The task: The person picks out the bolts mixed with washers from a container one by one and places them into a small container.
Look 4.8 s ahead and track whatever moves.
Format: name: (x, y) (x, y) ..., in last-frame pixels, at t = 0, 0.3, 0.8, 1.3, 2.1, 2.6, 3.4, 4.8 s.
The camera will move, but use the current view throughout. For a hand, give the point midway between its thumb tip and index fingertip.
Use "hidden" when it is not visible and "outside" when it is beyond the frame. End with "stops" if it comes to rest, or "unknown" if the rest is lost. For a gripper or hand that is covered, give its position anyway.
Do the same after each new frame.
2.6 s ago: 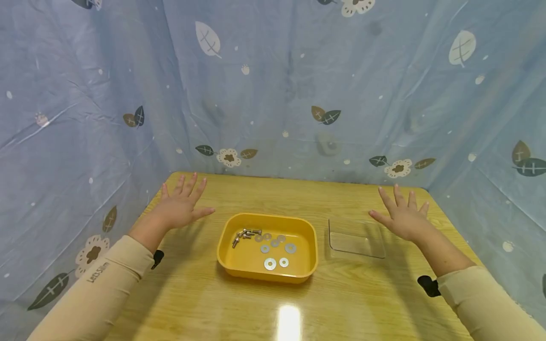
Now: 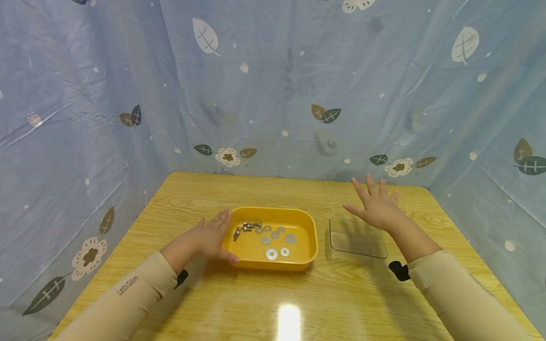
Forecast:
right hand: (352, 193) (344, 185) (321, 175) (295, 179) (264, 192) (261, 199) (259, 214) (260, 225)

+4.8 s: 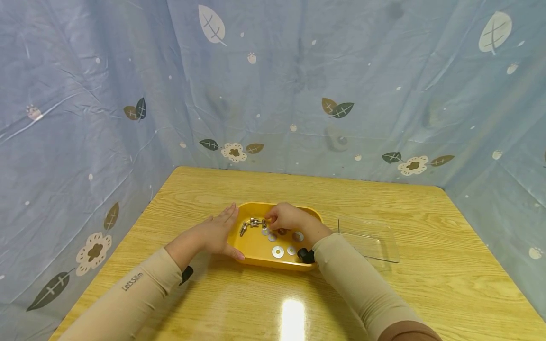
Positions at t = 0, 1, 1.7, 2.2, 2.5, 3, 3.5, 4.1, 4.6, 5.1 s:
short silver bolt: (264, 222) (265, 225) (265, 225) (267, 229) (267, 230) (268, 228) (270, 228) (270, 226) (271, 213) (278, 207)
right hand: (267, 225) (264, 227) (264, 229) (269, 232) (270, 233) (267, 232) (269, 233) (268, 230) (271, 215) (278, 207)

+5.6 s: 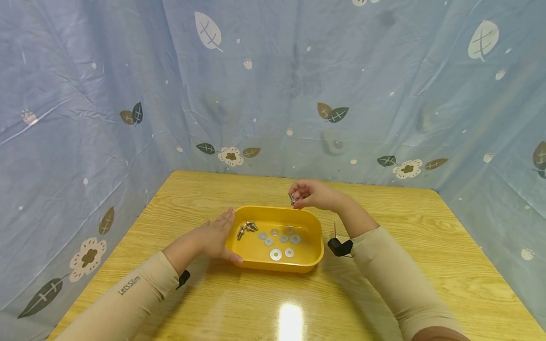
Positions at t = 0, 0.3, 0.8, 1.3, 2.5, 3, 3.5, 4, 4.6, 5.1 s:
short silver bolt: (292, 199) (315, 198) (342, 202) (358, 216) (360, 231) (348, 243) stops
right hand: (294, 202) (315, 201) (344, 205) (360, 218) (361, 233) (360, 231) (359, 229) (353, 217) (327, 199) (295, 198)

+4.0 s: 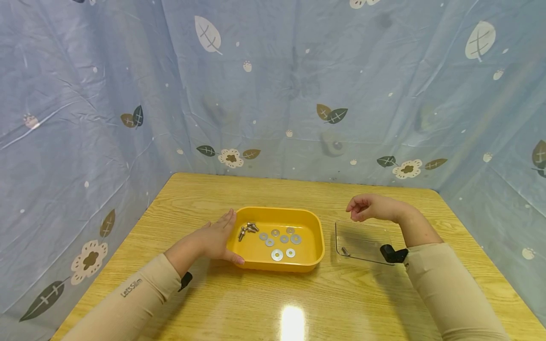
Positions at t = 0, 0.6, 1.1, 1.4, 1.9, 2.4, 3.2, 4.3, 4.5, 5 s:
right hand: (353, 217) (327, 200) (295, 198) (279, 202) (265, 210) (262, 212) (256, 228) (258, 233) stops

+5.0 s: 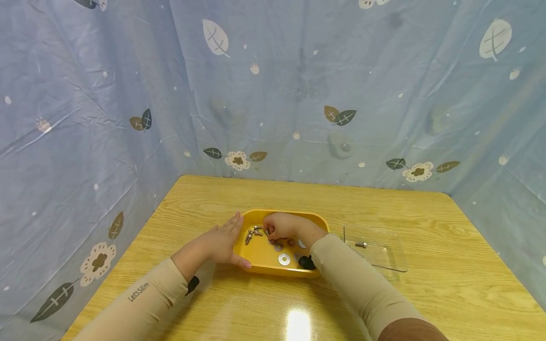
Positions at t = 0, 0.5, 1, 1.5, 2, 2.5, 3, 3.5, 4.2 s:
short silver bolt: (266, 232) (266, 230) (264, 222) (285, 208) (317, 197) (345, 197) (362, 205) (364, 216) (366, 226)
right hand: (268, 237) (267, 236) (265, 226) (286, 213) (318, 201) (347, 200) (364, 208) (367, 218) (369, 230)

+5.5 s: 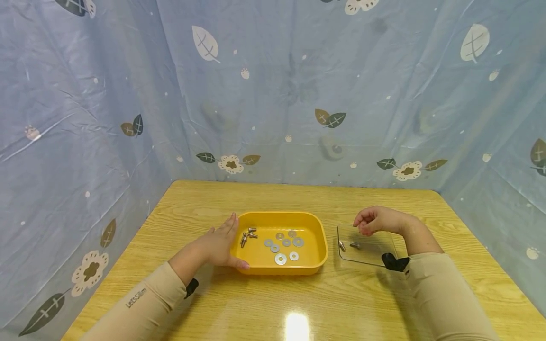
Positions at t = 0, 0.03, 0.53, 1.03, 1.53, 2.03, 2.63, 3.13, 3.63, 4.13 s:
right hand: (361, 230) (361, 230) (358, 222) (348, 205) (320, 198) (285, 205) (264, 216) (259, 225) (258, 236) (254, 237)

